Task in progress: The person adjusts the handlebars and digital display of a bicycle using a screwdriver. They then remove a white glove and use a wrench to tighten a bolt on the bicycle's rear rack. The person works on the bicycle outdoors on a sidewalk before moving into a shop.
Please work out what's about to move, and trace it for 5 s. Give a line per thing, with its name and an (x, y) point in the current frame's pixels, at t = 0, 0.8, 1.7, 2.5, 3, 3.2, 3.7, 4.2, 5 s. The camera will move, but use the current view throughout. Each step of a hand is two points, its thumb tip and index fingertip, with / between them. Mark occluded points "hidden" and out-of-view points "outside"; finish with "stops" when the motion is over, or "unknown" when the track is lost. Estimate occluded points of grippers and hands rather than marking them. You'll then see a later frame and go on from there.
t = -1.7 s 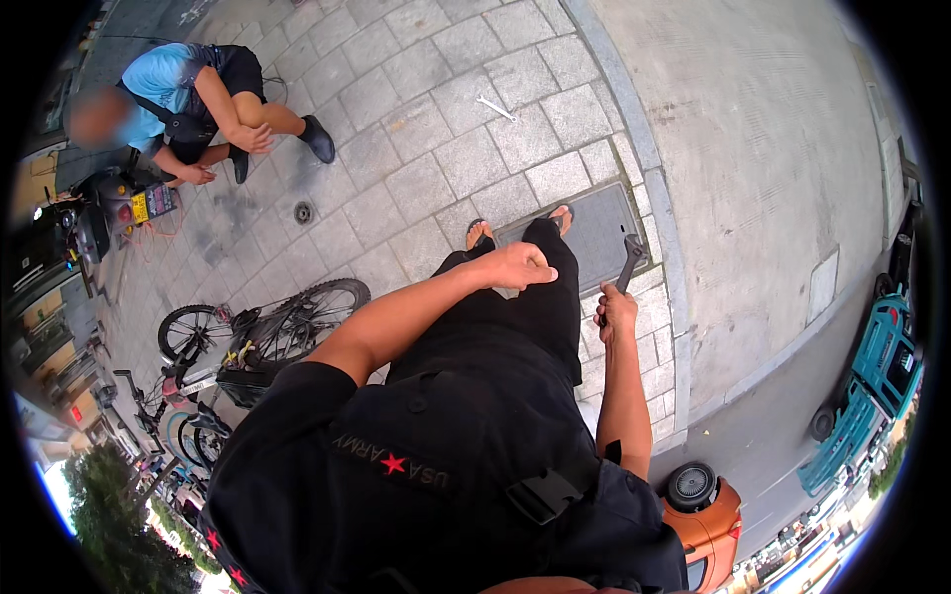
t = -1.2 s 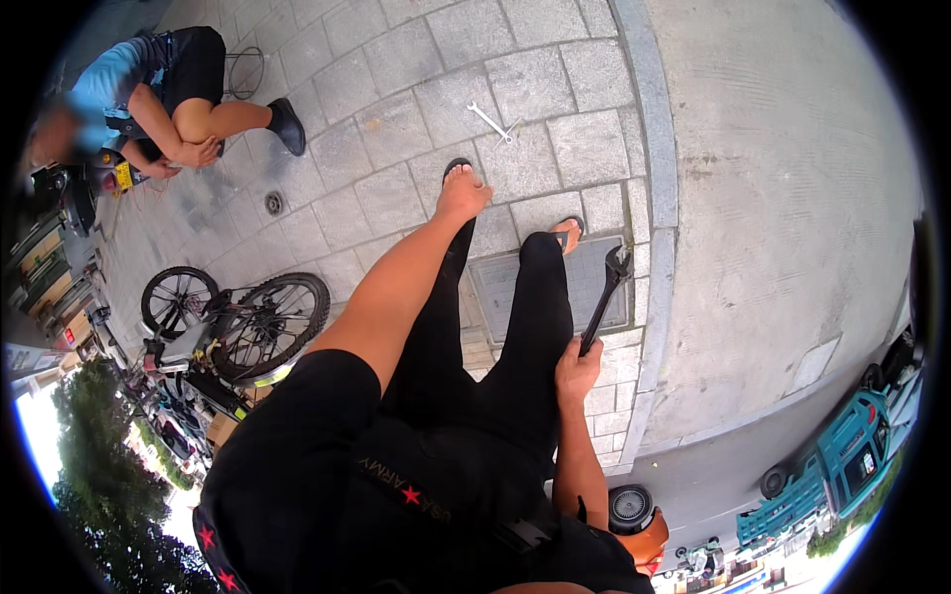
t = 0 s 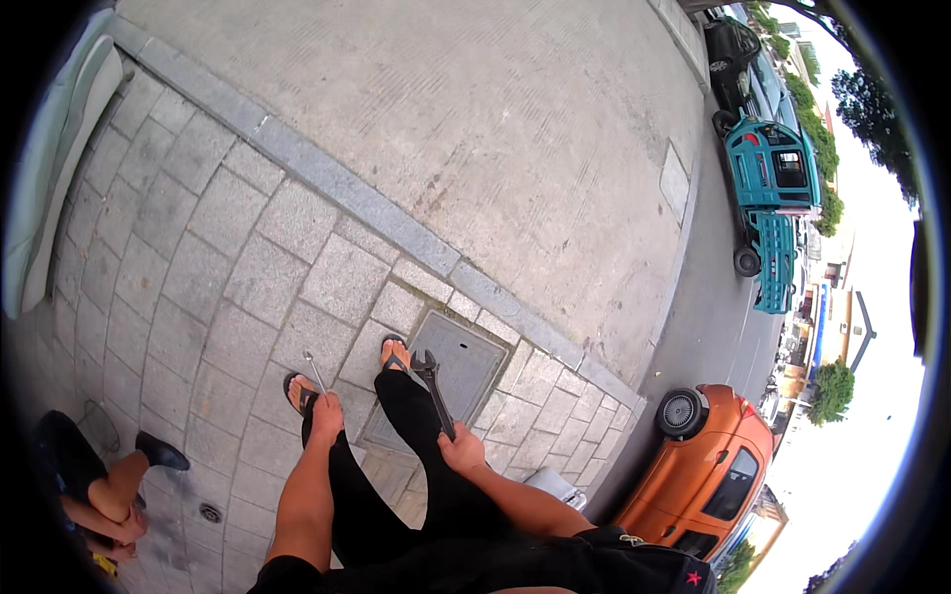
black adjustable wrench: (438, 398) (425, 499) (549, 571) (590, 507) (576, 526) (577, 527) (564, 522) (552, 516) (550, 517)
small silver open-end wrench: (318, 377) (454, 481) (539, 578) (581, 499) (570, 519) (576, 522) (582, 506) (561, 500) (587, 503)
left hand: (332, 391)/(339, 403) (441, 501)/(424, 508) (539, 583)/(533, 577) (585, 517)/(578, 516) (577, 533)/(569, 535) (579, 535)/(570, 537) (570, 527)/(558, 532) (559, 519)/(547, 525) (558, 520)/(546, 527)
right hand: (442, 433)/(453, 432) (465, 536)/(442, 531) (548, 576)/(540, 577) (571, 528)/(569, 527) (575, 521)/(568, 520) (588, 524)/(581, 525) (580, 506)/(576, 508) (562, 502)/(556, 504) (587, 501)/(584, 501)

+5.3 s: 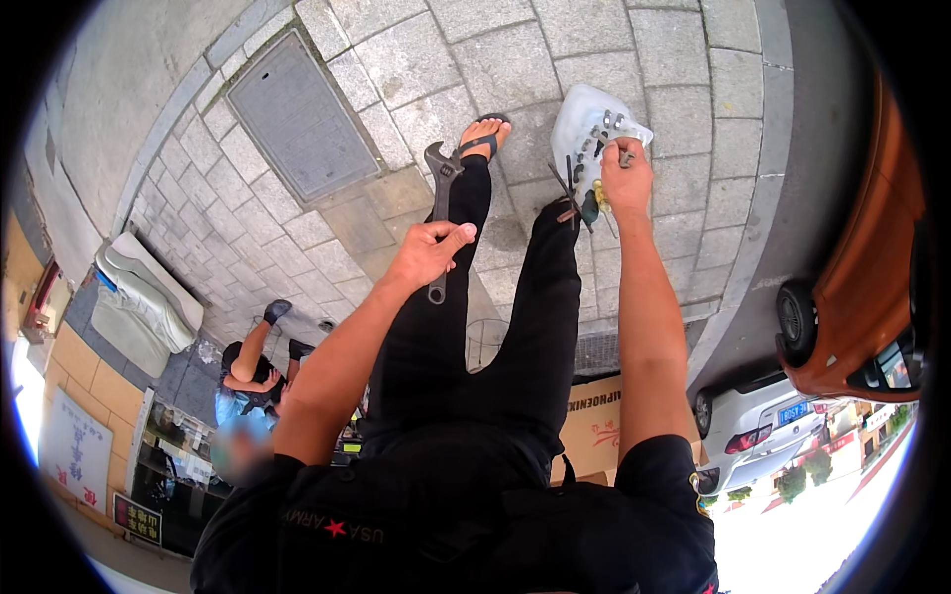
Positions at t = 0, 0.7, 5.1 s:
black adjustable wrench: (440, 221) (456, 238) (446, 457)
left hand: (473, 227)/(468, 245) (492, 248)/(484, 257) (497, 481)/(499, 477)
right hand: (612, 144)/(616, 144) (529, 259)/(525, 254) (449, 455)/(449, 457)

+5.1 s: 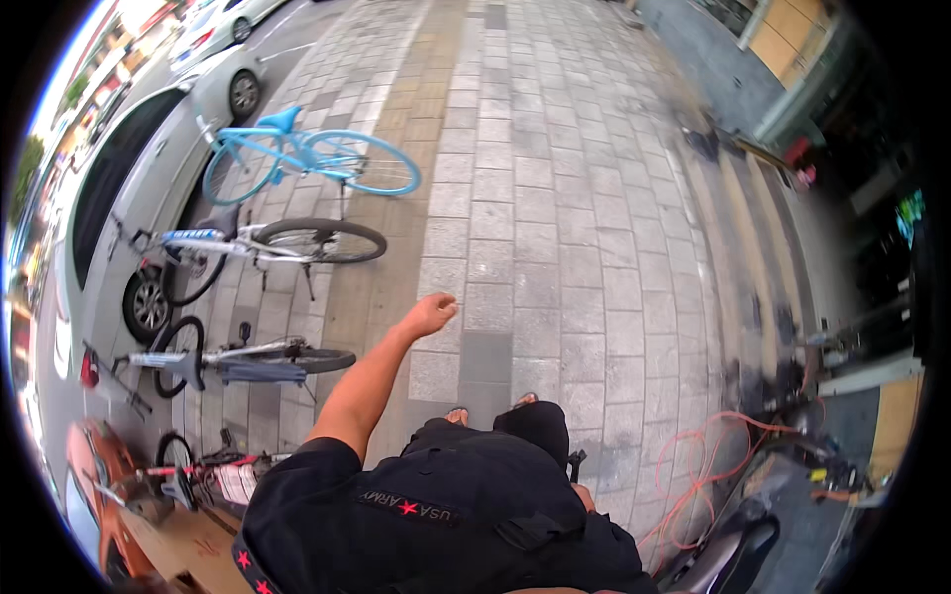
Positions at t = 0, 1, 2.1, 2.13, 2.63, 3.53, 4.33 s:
black adjustable wrench: (575, 475) (701, 326) hidden hidden (817, 276) (873, 292) (878, 348)
left hand: (450, 309)/(447, 302) (644, 166)/(639, 168) (797, 171)/(797, 172) (804, 171)/(804, 173) (797, 183)/(791, 181) (848, 222)/(844, 223) (868, 251)/(865, 250)
right hand: (559, 478)/(560, 483) (693, 328)/(693, 327) (783, 254)/(787, 253) (785, 251)/(790, 251) (813, 268)/(816, 266) (870, 285)/(872, 283) (877, 343)/(878, 340)

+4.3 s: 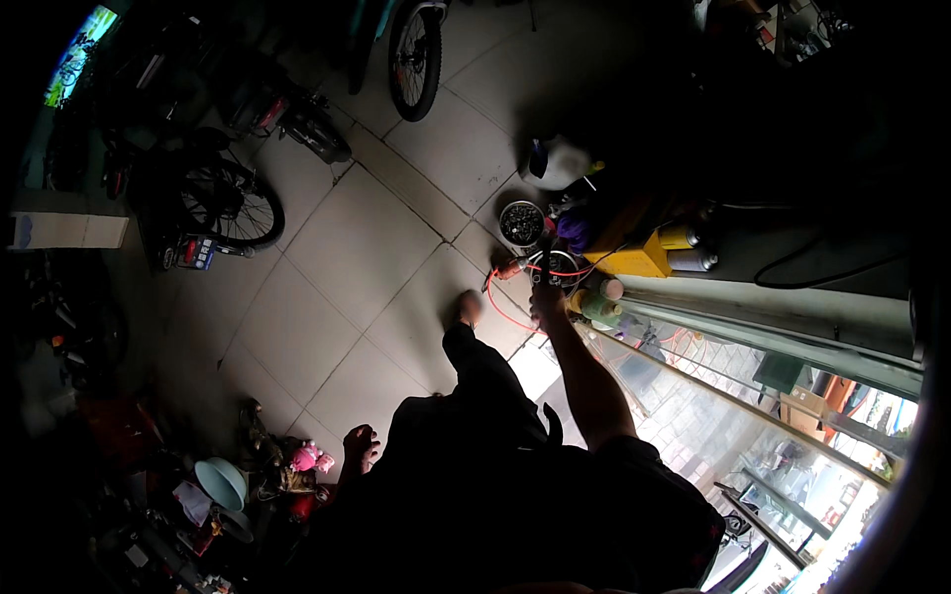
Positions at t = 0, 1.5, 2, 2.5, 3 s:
left hand: (371, 428)/(373, 430) (461, 188)/(478, 209) (699, 486)/(693, 537) outside outside
right hand: (536, 286)/(536, 294) (488, 380)/(485, 377) (488, 470)/(483, 462) (498, 498)/(493, 490) (486, 511)/(476, 502)

